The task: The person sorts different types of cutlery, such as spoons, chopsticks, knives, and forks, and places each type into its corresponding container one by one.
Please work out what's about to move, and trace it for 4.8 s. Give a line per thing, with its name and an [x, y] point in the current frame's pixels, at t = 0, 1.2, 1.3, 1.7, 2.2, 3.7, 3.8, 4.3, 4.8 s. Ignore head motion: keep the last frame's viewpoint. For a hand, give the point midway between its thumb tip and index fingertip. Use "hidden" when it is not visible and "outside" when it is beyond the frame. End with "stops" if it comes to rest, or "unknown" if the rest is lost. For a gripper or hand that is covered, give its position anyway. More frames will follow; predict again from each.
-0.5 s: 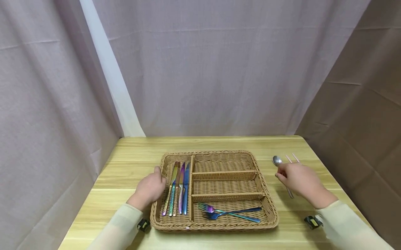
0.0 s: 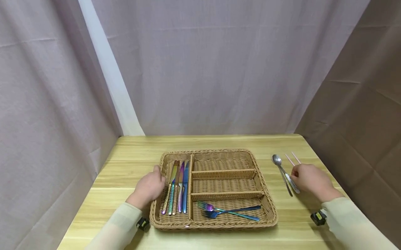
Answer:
plain silver spoon: [284, 176] [283, 175] [283, 175] [283, 175] [280, 171] [235, 178] [232, 179] [225, 184] [224, 186]
right hand: [298, 178] [292, 177] [293, 177] [293, 178] [289, 174] [246, 178] [244, 180] [237, 183] [234, 185]

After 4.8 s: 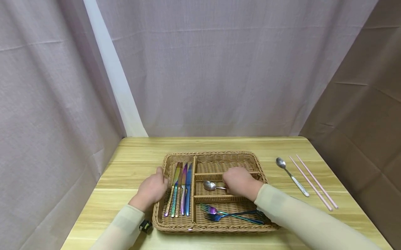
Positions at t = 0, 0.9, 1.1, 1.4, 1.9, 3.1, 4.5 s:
white-handled spoon: [293, 177] [293, 177] [293, 177] [293, 177] hidden [293, 177] [286, 169]
right hand: [237, 187] [239, 184] [244, 180] [256, 171] [277, 169] [300, 177] [291, 170]

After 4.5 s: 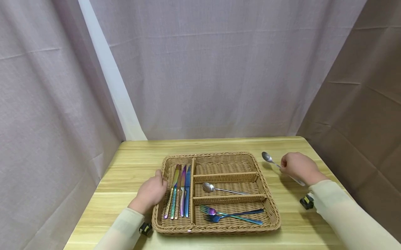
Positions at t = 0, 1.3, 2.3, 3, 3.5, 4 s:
white-handled spoon: [283, 169] [247, 171] [227, 188] stops
right hand: [289, 170] [252, 173] [235, 186] stops

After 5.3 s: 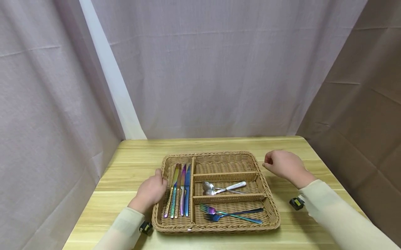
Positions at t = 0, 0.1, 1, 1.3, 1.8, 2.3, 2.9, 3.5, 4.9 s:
pink chopstick: [307, 181] [307, 181] [307, 181] [307, 181] [307, 180] [308, 180] [297, 173] [280, 165] [234, 160]
right hand: [271, 166] [275, 166] [308, 171] [311, 175] [314, 180] [314, 180] [303, 173] [286, 164] [245, 159]

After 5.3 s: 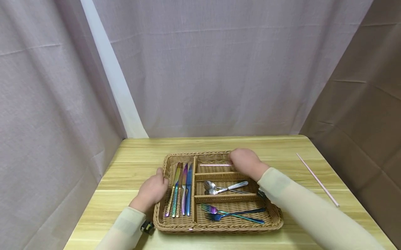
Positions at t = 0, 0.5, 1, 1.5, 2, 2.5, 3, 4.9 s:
pink chopstick: [231, 165] [228, 168] [228, 169] [227, 171] [226, 173] hidden hidden hidden
right hand: [242, 163] [239, 165] [234, 167] [238, 166] [241, 163] [255, 158] [276, 158] unknown

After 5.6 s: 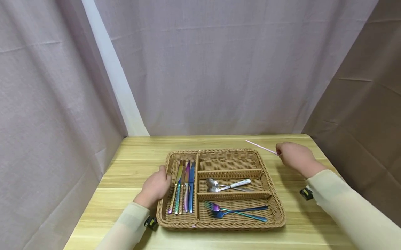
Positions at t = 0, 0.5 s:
pink chopstick: [279, 155] [246, 153]
right hand: [286, 155] [256, 152]

